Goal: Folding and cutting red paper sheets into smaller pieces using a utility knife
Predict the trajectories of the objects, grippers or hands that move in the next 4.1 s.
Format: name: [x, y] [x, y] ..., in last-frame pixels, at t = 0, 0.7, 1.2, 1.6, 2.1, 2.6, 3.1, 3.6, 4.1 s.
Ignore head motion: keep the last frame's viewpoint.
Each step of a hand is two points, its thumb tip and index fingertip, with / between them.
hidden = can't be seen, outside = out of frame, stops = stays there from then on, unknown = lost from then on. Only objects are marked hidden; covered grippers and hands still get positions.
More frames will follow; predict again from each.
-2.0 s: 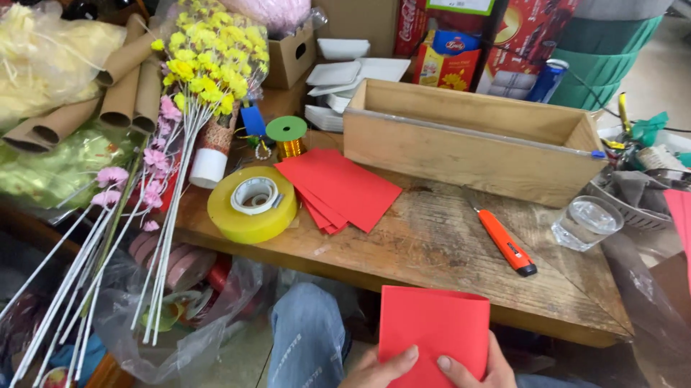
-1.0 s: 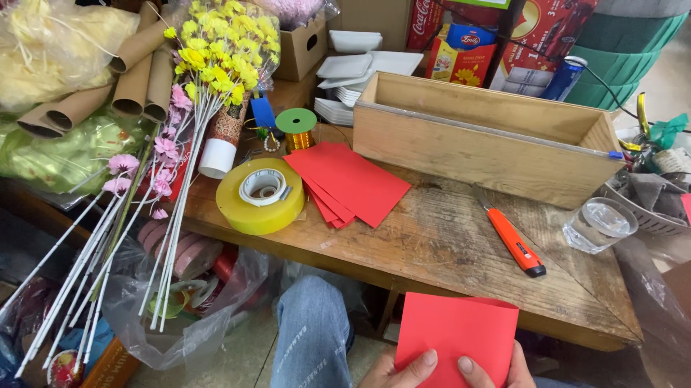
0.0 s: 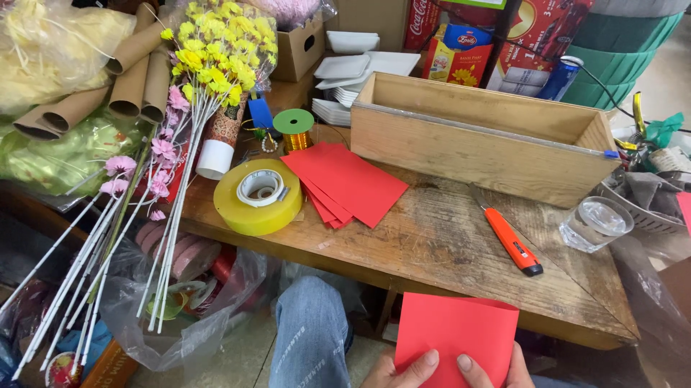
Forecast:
red paper sheet: [456, 345] [458, 349] [457, 348] [457, 348] [456, 347] [459, 347] [457, 346] [459, 348] [441, 352]
left hand: [434, 353]/[447, 347] [437, 358]/[456, 348] [435, 359]/[454, 353] [433, 356]/[448, 353] [433, 356]/[451, 354] [434, 356]/[454, 354] [436, 359]/[453, 356] [437, 360]/[455, 352] [416, 345]/[427, 343]
right hand: [464, 356]/[482, 334] [465, 358]/[484, 332] [465, 358]/[483, 334] [465, 356]/[484, 334] [466, 356]/[484, 334] [468, 355]/[486, 333] [465, 356]/[484, 333] [464, 356]/[484, 334] outside/[466, 378]

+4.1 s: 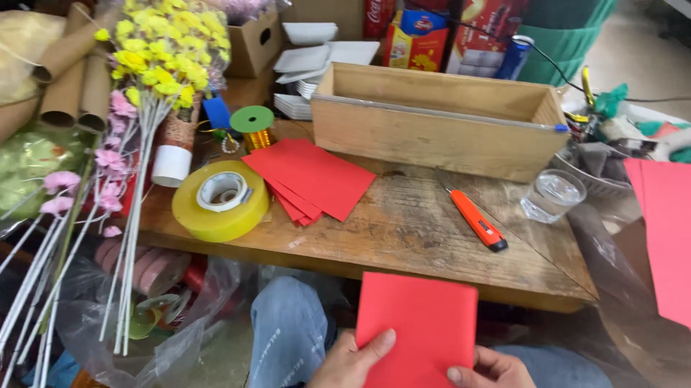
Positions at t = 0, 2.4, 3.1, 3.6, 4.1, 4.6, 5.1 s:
red paper sheet: [417, 336] [389, 310] [427, 365] [426, 371] [446, 385] [432, 369] [448, 374]
left hand: [390, 333]/[402, 329] [358, 285]/[366, 277] [426, 346]/[421, 337] [375, 343]/[369, 341] [437, 362]/[420, 364] [424, 371]/[417, 313] [368, 335]/[355, 339]
right hand: [450, 375]/[443, 358] [446, 372]/[440, 364] [431, 353]/[442, 349] [468, 380]/[471, 379] [453, 387]/[459, 382] [479, 374]/[478, 371] outside

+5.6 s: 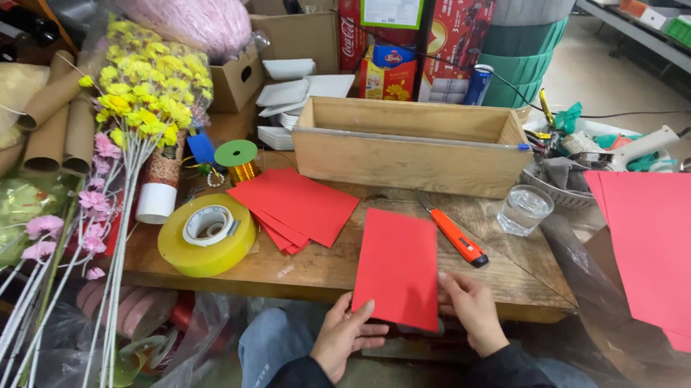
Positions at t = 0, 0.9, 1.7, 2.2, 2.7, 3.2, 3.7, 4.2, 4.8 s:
red paper sheet: [397, 267] [402, 246] stops
orange utility knife: [457, 235] hidden hidden hidden hidden [456, 325] [465, 335] [469, 325] [464, 305]
left hand: [372, 301]/[372, 295] [377, 331]/[379, 334] [427, 297]/[413, 245] [427, 225]/[415, 209] [433, 216]/[421, 201] [435, 225]/[424, 204] stops

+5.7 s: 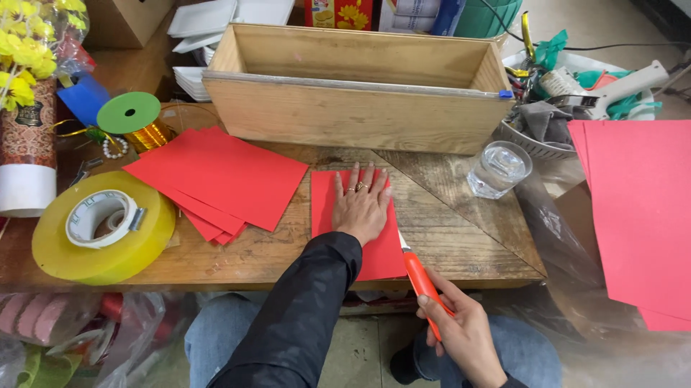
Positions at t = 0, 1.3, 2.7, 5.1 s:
red paper sheet: [357, 223] [357, 223] [357, 223] [184, 184]
orange utility knife: [423, 286] [414, 249] [406, 222] [452, 217]
right hand: [422, 298]/[425, 268] [410, 263]/[415, 238] [412, 232]/[417, 212] [185, 240]/[219, 185]

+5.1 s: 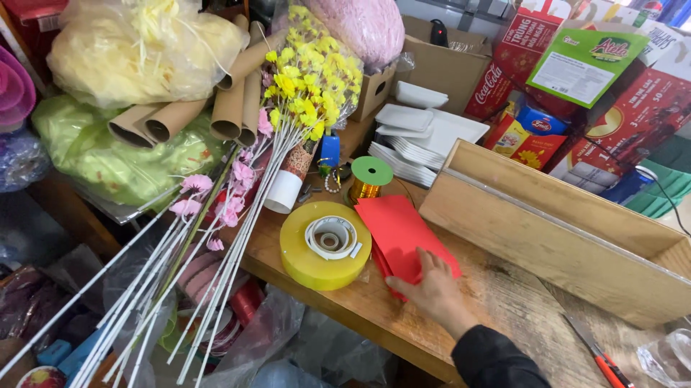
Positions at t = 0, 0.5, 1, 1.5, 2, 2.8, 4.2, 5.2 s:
red paper sheet: [408, 237] [419, 239] [520, 362] outside [539, 365] [543, 359] [541, 364] [535, 337]
right hand: [387, 279]/[419, 247] [433, 265]/[428, 258] outside outside outside outside outside outside

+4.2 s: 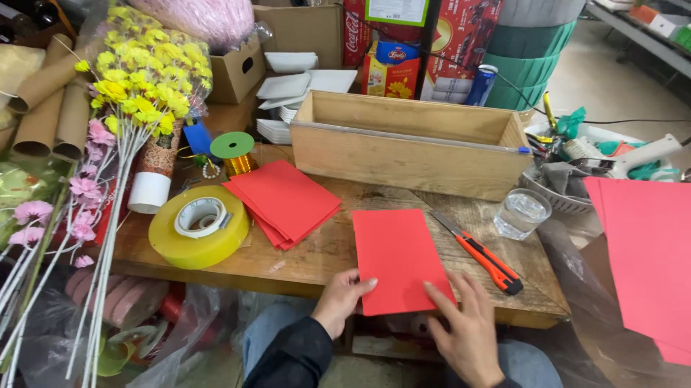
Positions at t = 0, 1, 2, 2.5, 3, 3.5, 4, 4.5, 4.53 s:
red paper sheet: [401, 259] [397, 240] stops
left hand: [375, 281]/[379, 274] [383, 281]/[381, 277] [414, 328]/[401, 276] [406, 330]/[403, 277] [404, 328]/[403, 276] [403, 331]/[402, 277] [402, 329]/[401, 275] [418, 343]/[417, 280] [421, 342]/[419, 280]
right hand: [432, 316]/[428, 285] [410, 287]/[407, 279] [420, 289]/[415, 268] [396, 314]/[407, 279] [399, 315]/[408, 279] [399, 316]/[407, 280] [397, 311]/[407, 277] [414, 315]/[430, 280] [416, 316]/[430, 280]

